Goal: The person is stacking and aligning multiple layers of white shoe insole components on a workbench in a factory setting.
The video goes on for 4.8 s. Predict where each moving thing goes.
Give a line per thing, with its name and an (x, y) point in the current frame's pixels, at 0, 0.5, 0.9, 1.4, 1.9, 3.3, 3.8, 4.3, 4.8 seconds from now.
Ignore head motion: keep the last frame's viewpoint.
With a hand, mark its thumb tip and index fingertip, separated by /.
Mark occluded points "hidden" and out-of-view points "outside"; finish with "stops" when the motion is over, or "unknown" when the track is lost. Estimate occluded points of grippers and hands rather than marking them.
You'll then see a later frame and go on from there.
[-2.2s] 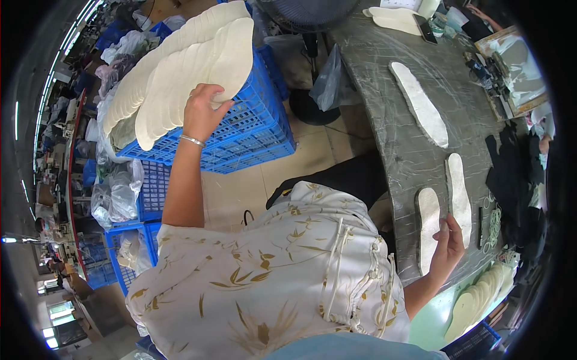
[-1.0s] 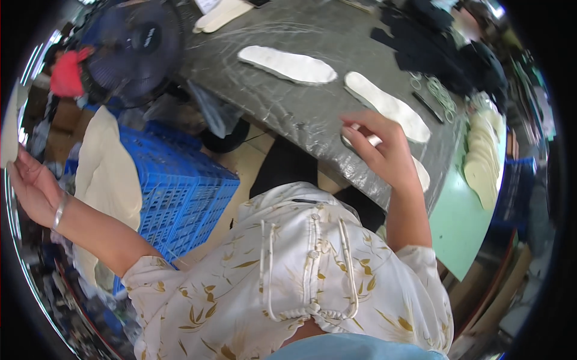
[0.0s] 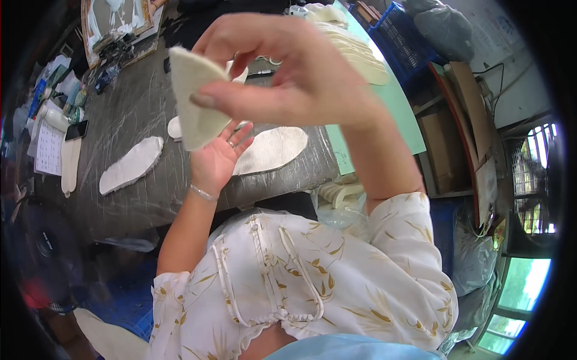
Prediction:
cream foam insole: (198, 94) (277, 92) (254, 144) (262, 162) (257, 159) (257, 165) (256, 168) stops
left hand: (202, 126)/(226, 113) (185, 118)/(192, 114) (193, 171)/(193, 165) (205, 182)/(206, 184) (205, 179)/(206, 180) (200, 189)/(201, 191) (198, 191)/(199, 193) (192, 196)/(193, 198) (190, 196)/(191, 200)
right hand: (203, 104)/(210, 83) (351, 84)/(347, 80) (330, 123)/(328, 120) (345, 140)/(346, 138) (337, 127)/(339, 129) (322, 136)/(321, 138) (318, 140)/(319, 144) (314, 145)/(313, 146) (311, 147)/(312, 147)

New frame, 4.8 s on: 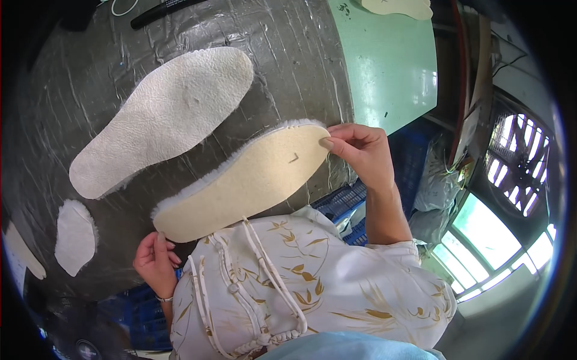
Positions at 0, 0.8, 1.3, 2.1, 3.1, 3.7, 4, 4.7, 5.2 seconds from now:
cream foam insole: (245, 184) (241, 182) (245, 187) outside outside outside outside outside (201, 353)
white fleece insole: (233, 160) (233, 160) (233, 160) (208, 322) (210, 324) (229, 332) (210, 336) (190, 320) (191, 303)
left hand: (159, 235)/(161, 233) (154, 232)/(156, 230) (174, 240)/(142, 233) (205, 355)/(178, 344) (194, 355)/(175, 346) (217, 358)/outside outside outside outside/(129, 345)
right hand: (326, 142)/(325, 139) (318, 138)/(323, 139) (320, 147)/(317, 137) outside outside outside outside (254, 345)/(234, 350) (259, 337)/(250, 335)

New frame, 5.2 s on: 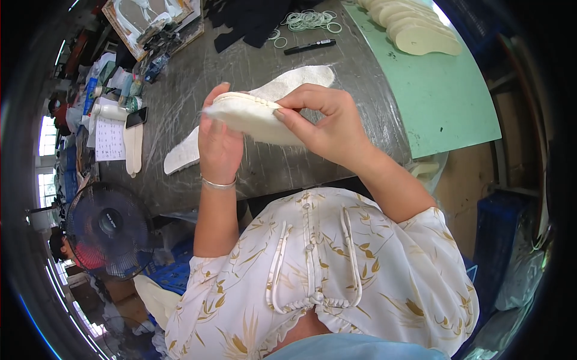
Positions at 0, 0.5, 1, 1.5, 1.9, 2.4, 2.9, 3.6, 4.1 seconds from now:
cream foam insole: (254, 99) (282, 99) (288, 99) (287, 110) (284, 113) (278, 104) (279, 111) (280, 120) (263, 100)
white fleece insole: (261, 123) (284, 118) (287, 120) (284, 125) (281, 127) (274, 119) (285, 118) (274, 105) (276, 82)
left hand: (221, 114)/(229, 91) (228, 103)/(230, 89) (224, 102)/(226, 88) (216, 111)/(215, 100) (193, 113)/(192, 101) (185, 121)/(188, 101) (185, 117)/(214, 91) (240, 94)/(259, 90) (237, 113)/(237, 103)
right hand: (282, 114)/(279, 108) (312, 99)/(303, 104) (315, 115)/(312, 112) (333, 127)/(330, 121) (356, 132)/(350, 128) (352, 126)/(353, 109) (354, 122)/(346, 118) (338, 122)/(329, 118) (304, 117)/(303, 88)

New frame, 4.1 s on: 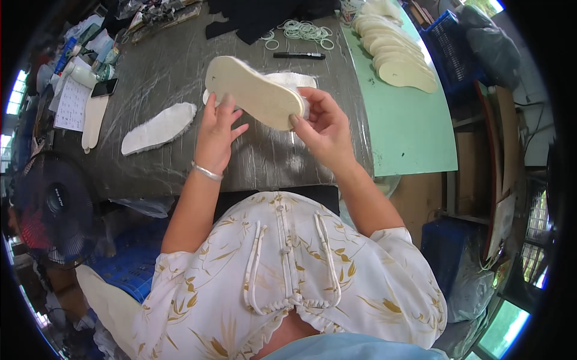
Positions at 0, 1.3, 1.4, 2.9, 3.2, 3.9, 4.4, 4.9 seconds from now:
cream foam insole: (254, 94) outside outside (398, 79) (414, 77) (414, 77) (406, 75) (390, 71)
white fleece insole: (270, 79) (214, 38) (230, 47) (397, 124) (395, 114) (401, 110) (391, 112) (384, 100)
left hand: (226, 100)/(222, 91) outside outside/(212, 2) (395, 46)/(387, 60) (419, 69)/(409, 81) (397, 80)/(404, 77) (391, 92)/(395, 80) (359, 82)/(362, 67)
right hand: (293, 119)/(298, 92) (219, 4)/outside (239, 12)/outside (415, 118)/(418, 113) (424, 107)/(432, 93) (425, 108)/(435, 90) (420, 107)/(430, 90) (412, 108)/(411, 95)

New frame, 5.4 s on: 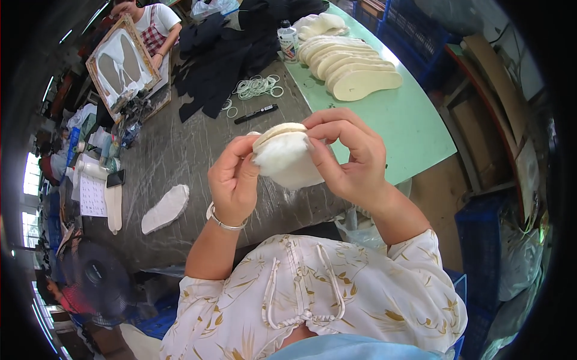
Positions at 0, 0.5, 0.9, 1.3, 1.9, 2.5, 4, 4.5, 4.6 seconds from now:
cream foam insole: (279, 130) (282, 138) (282, 136) (283, 138) (275, 141) (256, 149) (300, 134) (310, 137) (310, 137)
white fleece insole: (290, 162) (291, 166) (284, 168) (277, 165) (276, 166) (252, 165) (300, 158) (309, 163) (309, 168)
left hand: (256, 155)/(261, 141) (256, 168)/(257, 149) (235, 151)/(236, 130) (233, 155)/(235, 135) (225, 146)/(229, 128) (196, 140)/(196, 125) (279, 150)/(280, 134) (294, 148)/(296, 137) (296, 150)/(298, 138)
right hand: (311, 142)/(314, 138) (299, 147)/(316, 145) (316, 152)/(317, 145) (304, 157)/(308, 151) (304, 147)/(292, 135) (291, 183)/(289, 166) (324, 144)/(325, 136) (332, 142)/(337, 140) (333, 141)/(338, 139)

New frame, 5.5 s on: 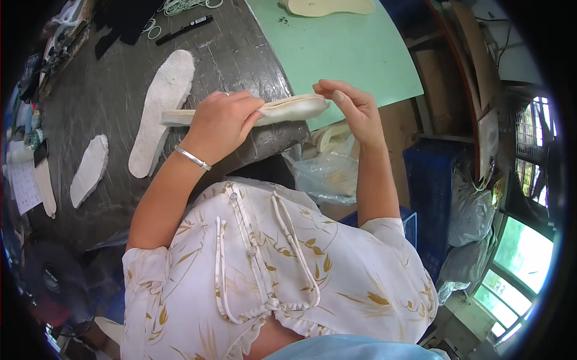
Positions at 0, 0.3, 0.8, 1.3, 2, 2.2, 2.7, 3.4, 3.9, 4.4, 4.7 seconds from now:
cream foam insole: (263, 105) (273, 111) (275, 111) (245, 118) (232, 124) (224, 118) (230, 121) (261, 103) (252, 132) (305, 36) (328, 14)
white fleece insole: (263, 116) (271, 120) (273, 120) (246, 125) (233, 131) (223, 125) (232, 130) (259, 118) (250, 111) (305, 30) (327, 9)
left hand: (257, 114)/(259, 109) (268, 124)/(268, 114) (268, 117)/(265, 116) (230, 133)/(224, 110) (197, 139)/(197, 119) (194, 136)/(196, 116) (204, 131)/(205, 123) (192, 117)/(195, 109) (203, 102)/(208, 101) (194, 115)/(195, 104) (177, 143)/(171, 129)
right hand: (329, 96)/(319, 87) (306, 111)/(302, 104) (294, 116)/(292, 106) (285, 121)/(284, 112) (297, 123)/(297, 101) (238, 127)/(237, 107) (248, 125)/(247, 118) (318, 103)/(313, 101) (319, 87)/(324, 76) (342, 42)/(330, 31) (346, 12)/(338, 6)

